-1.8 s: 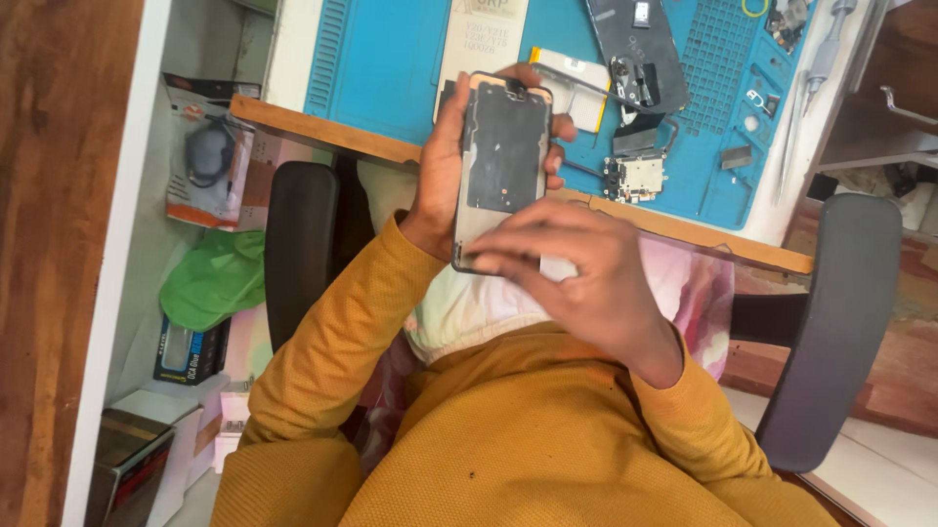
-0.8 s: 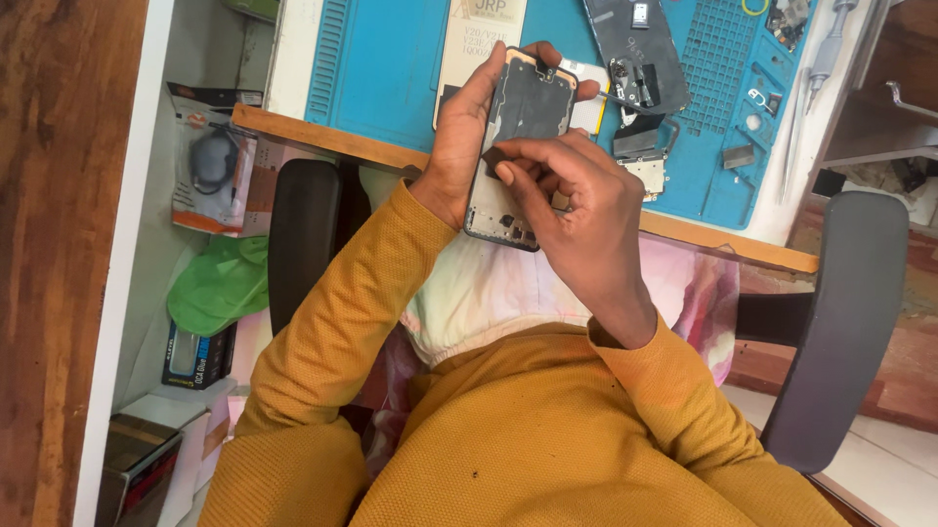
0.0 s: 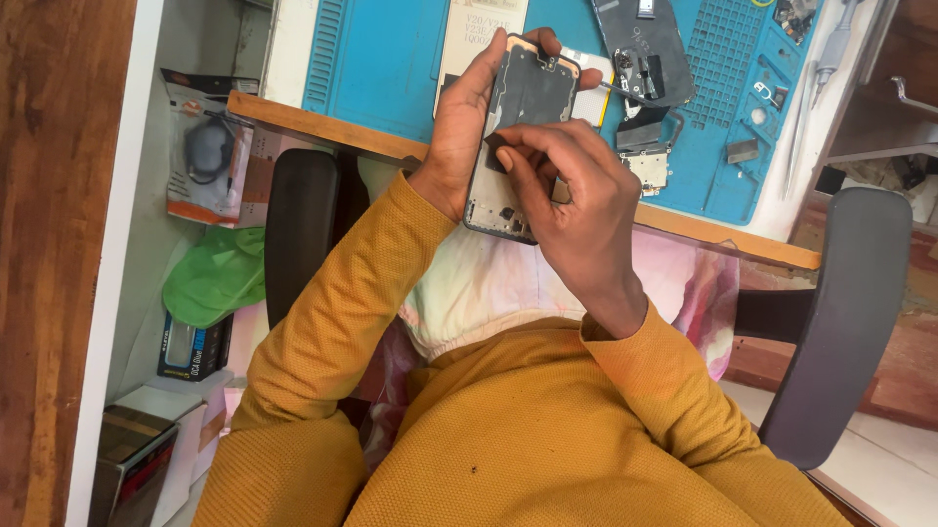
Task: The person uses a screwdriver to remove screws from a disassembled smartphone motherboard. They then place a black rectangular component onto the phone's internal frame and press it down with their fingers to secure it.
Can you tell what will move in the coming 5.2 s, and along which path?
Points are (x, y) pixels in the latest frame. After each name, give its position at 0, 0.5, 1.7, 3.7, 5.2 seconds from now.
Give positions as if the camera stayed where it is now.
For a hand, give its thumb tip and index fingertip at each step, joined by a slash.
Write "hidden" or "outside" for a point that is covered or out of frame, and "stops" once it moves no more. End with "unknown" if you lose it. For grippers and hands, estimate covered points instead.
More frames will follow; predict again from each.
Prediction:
grey and black phone frame: (522, 135) (519, 137) (513, 132) (523, 152) (569, 150)
small black pry pick: (494, 142) (489, 146) (473, 197) hidden (558, 119)
left hand: (493, 32)/(551, 47) (489, 35)/(545, 51) (471, 32)/(526, 48) (504, 45)/(570, 62) (589, 209)/(573, 68)
right hand: (505, 153)/(509, 132) (498, 156)/(503, 135) (485, 204)/(482, 183) (926, 157)/(920, 182) (572, 127)/(577, 103)

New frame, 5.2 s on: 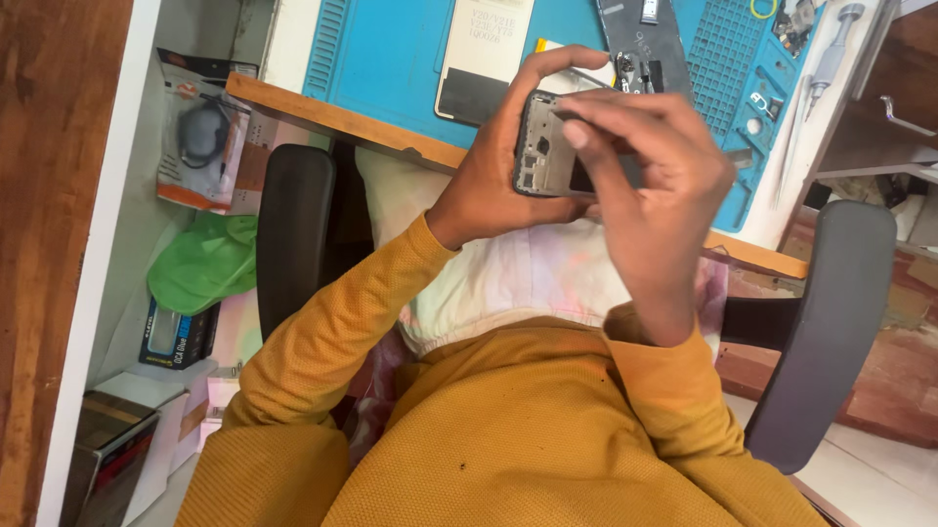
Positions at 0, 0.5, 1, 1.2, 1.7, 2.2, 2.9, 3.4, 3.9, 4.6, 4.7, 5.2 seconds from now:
grey and black phone frame: (575, 149) (561, 154) (557, 152) (555, 155) (558, 151) (557, 148) (565, 148) (559, 153) stops
small black pry pick: (566, 117) (546, 99) (534, 106) (528, 130) (519, 147) (511, 150) (516, 172) (545, 95) (526, 114) (536, 98) (537, 98) (547, 103)
left hand: (591, 211)/(583, 65) (591, 207)/(584, 87) (573, 213)/(573, 95) (571, 216)/(577, 118) (565, 214)/(573, 104) (568, 212)/(566, 101) (573, 222)/(579, 117) (575, 214)/(570, 107) (568, 215)/(567, 119) (575, 211)/(571, 105) (576, 210)/(570, 106) (588, 211)/(572, 114)
right hand: (579, 125)/(586, 101) (553, 115)/(564, 89) (543, 112)/(550, 90) (541, 129)/(545, 108) (531, 142)/(536, 120) (527, 149)/(528, 126) (532, 167)/(532, 143) (550, 109)/(558, 82) (536, 118)/(540, 95) (544, 108)/(553, 85) (541, 110)/(553, 87) (551, 120)/(560, 93)

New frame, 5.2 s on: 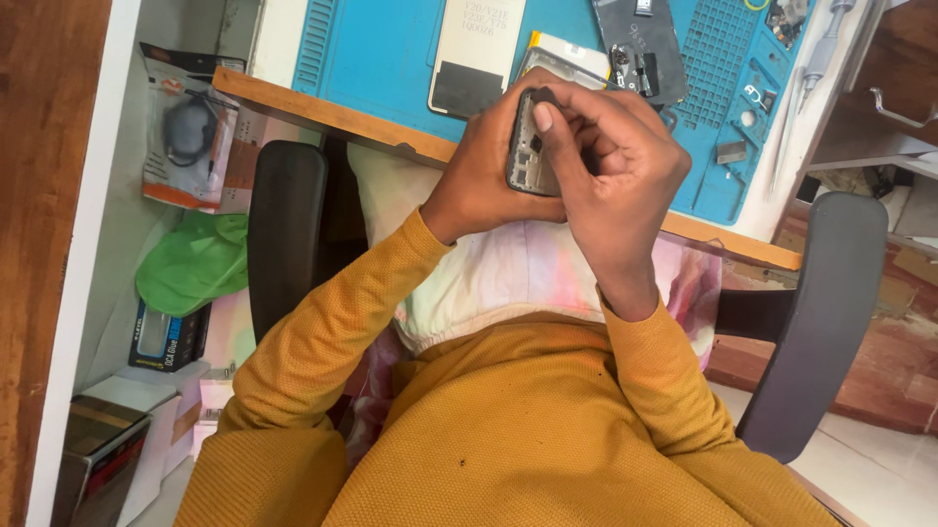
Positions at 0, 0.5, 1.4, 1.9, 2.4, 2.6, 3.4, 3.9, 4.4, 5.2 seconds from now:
grey and black phone frame: (550, 152) (550, 153) (550, 150) (557, 146) (552, 156) (549, 158) (530, 166) stops
small black pry pick: (541, 98) (525, 129) (519, 131) (520, 155) (517, 174) (513, 182) (573, 70) (569, 66) (554, 88) (574, 73)
left hand: (583, 207)/(566, 109) (576, 214)/(570, 103) (574, 215)/(562, 100) (578, 215)/(574, 115) (566, 231)/(567, 136) (567, 238)/(567, 145) (512, 89)/(578, 45) (511, 90)/(554, 50) (526, 87)/(589, 104) (528, 86)/(581, 173)
right hand: (546, 115)/(555, 87) (534, 130)/(540, 101) (530, 142)/(528, 117) (525, 165)/(531, 140) (527, 183)/(526, 160) (521, 191)/(519, 169) (572, 88)/(590, 61) (569, 77)/(585, 50) (561, 99)/(568, 79) (571, 85)/(584, 61)

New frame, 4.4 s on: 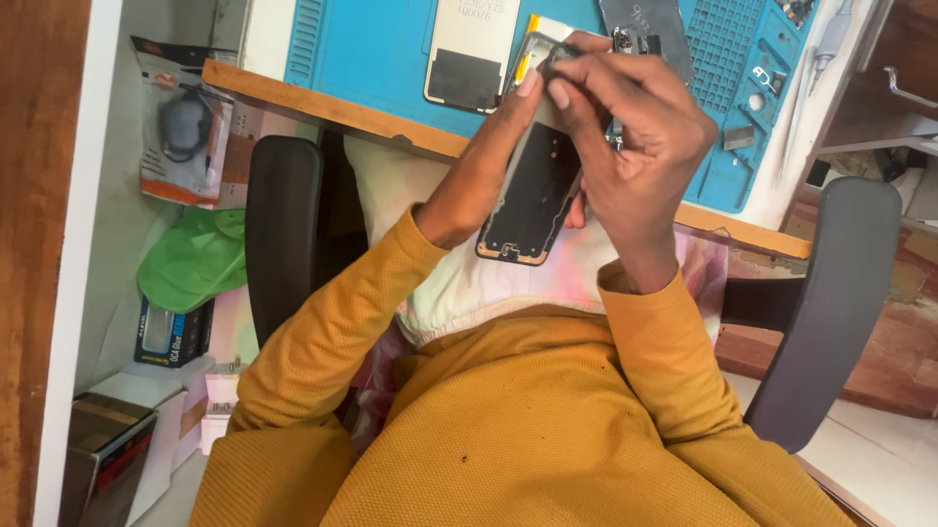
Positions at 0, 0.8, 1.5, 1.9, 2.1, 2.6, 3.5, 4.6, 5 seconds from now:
grey and black phone frame: (538, 160) (537, 160) (534, 158) (526, 139) (516, 133) (519, 132) (525, 142) (528, 135) (522, 140)
small black pry pick: (554, 75) (574, 58) (569, 54) (515, 97) (476, 162) (472, 192) (539, 31) (502, 143) (481, 180)
left hand: (525, 73)/(591, 90) (527, 72)/(583, 162) (513, 72)/(589, 106) (493, 59)/(571, 49) (488, 48)/(557, 49) (482, 35)/(555, 25) (483, 51)/(569, 99) (501, 48)/(572, 40) (487, 49)/(563, 43)
right hand: (562, 85)/(569, 64) (572, 71)/(585, 46) (558, 67)/(566, 46) (521, 112)/(528, 89) (490, 157)/(496, 132) (485, 197)/(485, 172) (545, 40)/(553, 11) (510, 151)/(509, 124) (495, 179)/(492, 155)

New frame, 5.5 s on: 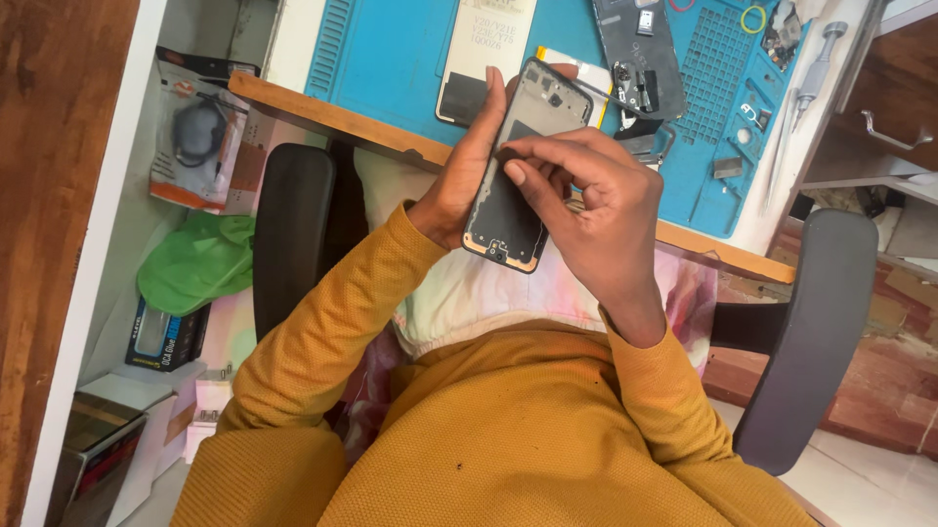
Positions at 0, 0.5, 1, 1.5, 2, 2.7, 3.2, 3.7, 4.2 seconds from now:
small black pry pick: (506, 155) (498, 158) (483, 179) (482, 183) (473, 217) hidden hidden (642, 127) (567, 81)
left hand: (484, 74)/(568, 78) (500, 75)/(566, 88) (490, 72)/(546, 73) (486, 70)/(545, 69) (484, 66)/(548, 63) (487, 71)/(569, 61) (498, 82)/(585, 76) (508, 92)/(588, 79) (512, 99)/(568, 95)
right hand: (514, 168)/(515, 140) (506, 169)/(509, 147) (494, 190)/(495, 169) (492, 196)/(493, 175) (483, 227)/(480, 204) (835, 148)/(822, 131) outside/(937, 252) (642, 138)/(640, 115) (567, 100)/(580, 74)

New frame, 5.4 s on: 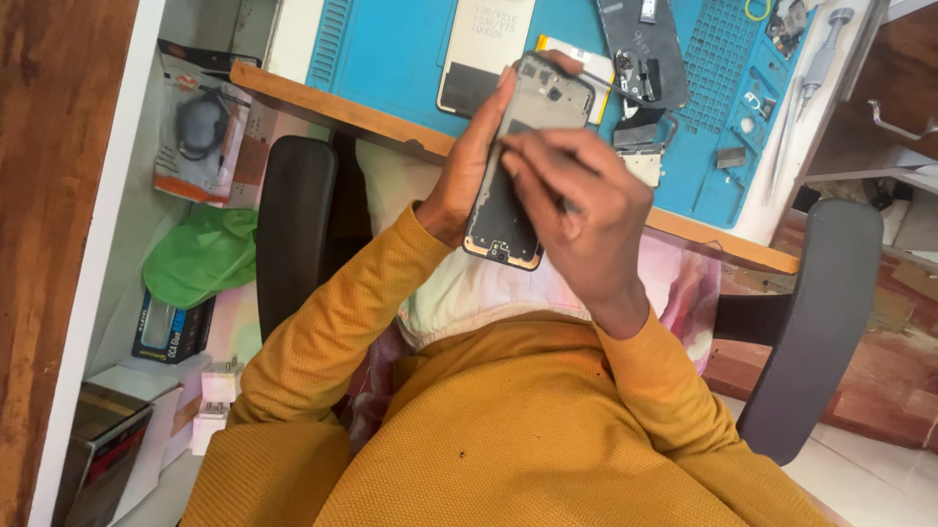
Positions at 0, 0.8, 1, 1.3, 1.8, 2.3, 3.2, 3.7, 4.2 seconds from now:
grey and black phone frame: (529, 161) (521, 143) stops
small black pry pick: (506, 149) (474, 220) (480, 202) (480, 210) (477, 186) (479, 176) (479, 185) (475, 204) (485, 187)
left hand: (503, 70)/(563, 71) (485, 53)/(556, 51) (482, 51)/(552, 48) (481, 49)/(552, 45) (479, 46)/(551, 40) (483, 48)/(554, 44) (486, 53)/(553, 52) (479, 52)/(551, 46) (482, 52)/(550, 45)
right hand: (508, 165)/(511, 143) (485, 227)/(484, 205) (488, 216)/(488, 190) (487, 217)/(484, 196) (484, 194)/(489, 174) (487, 187)/(491, 164) (488, 197)/(488, 171) (486, 212)/(486, 185) (493, 199)/(493, 171)

